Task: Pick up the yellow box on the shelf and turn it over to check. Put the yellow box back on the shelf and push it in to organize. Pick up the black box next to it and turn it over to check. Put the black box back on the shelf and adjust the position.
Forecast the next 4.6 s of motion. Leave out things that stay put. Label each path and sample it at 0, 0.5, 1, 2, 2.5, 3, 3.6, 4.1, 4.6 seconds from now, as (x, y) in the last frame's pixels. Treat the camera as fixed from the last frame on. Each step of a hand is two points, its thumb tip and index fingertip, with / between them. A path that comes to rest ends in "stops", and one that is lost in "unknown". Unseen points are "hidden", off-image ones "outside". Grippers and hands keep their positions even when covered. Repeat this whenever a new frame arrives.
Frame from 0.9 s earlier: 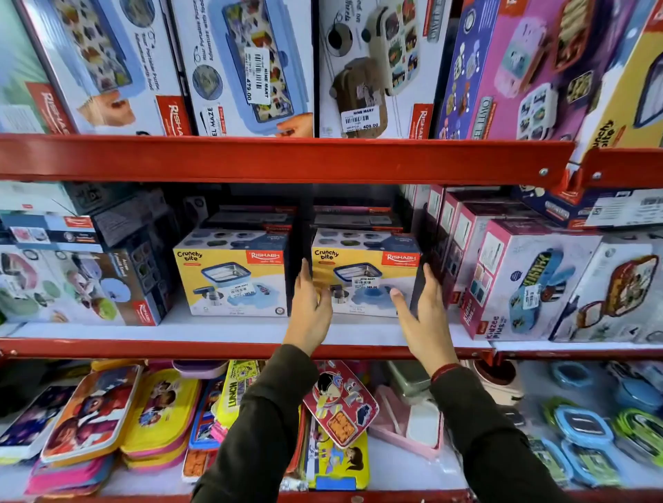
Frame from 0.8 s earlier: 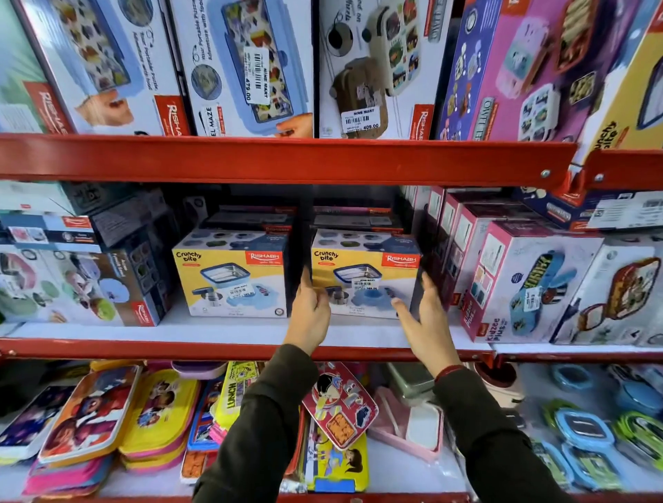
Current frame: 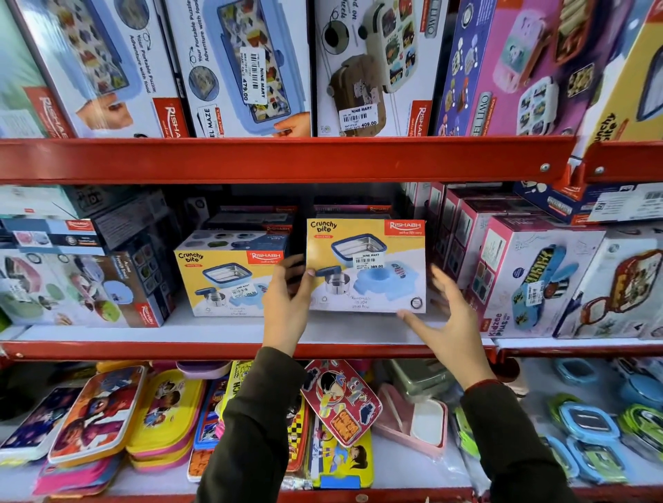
yellow and black Crunchy Bite box: (367, 265) (378, 278) (367, 273) (357, 277) stops
yellow and black Crunchy Bite box: (232, 275) (232, 275) (232, 275) (232, 275) (232, 275) (219, 275) (212, 275) (231, 277) (234, 280)
left hand: (310, 270)/(306, 260) (315, 298)/(313, 258) (312, 273)/(306, 259) (271, 290)/(267, 267) (202, 305)/(192, 291) (160, 287)/(156, 269) (159, 293)/(148, 265) (178, 291)/(172, 258) (179, 292)/(175, 257)
right hand: (400, 315)/(430, 268) (429, 264)/(435, 277) (409, 291)/(425, 267) (368, 287)/(371, 272) (270, 310)/(293, 287) (254, 319)/(273, 272) (262, 283)/(264, 269) (273, 289)/(287, 269) (281, 290)/(290, 268)

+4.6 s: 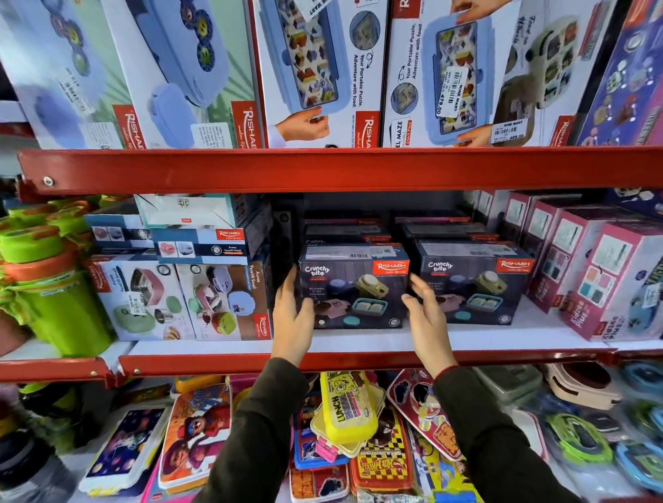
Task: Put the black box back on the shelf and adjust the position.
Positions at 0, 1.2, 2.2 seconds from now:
yellow and black Crunchy Bite box: (476, 285) (476, 285) (493, 293)
yellow and black Crunchy Bite box: (354, 288) (353, 307) (353, 307)
left hand: (304, 301)/(296, 267) (323, 328)/(306, 296) (450, 292)/(434, 274)
right hand: (406, 298)/(408, 276) (485, 310)/(469, 292) (581, 290)/(545, 277)

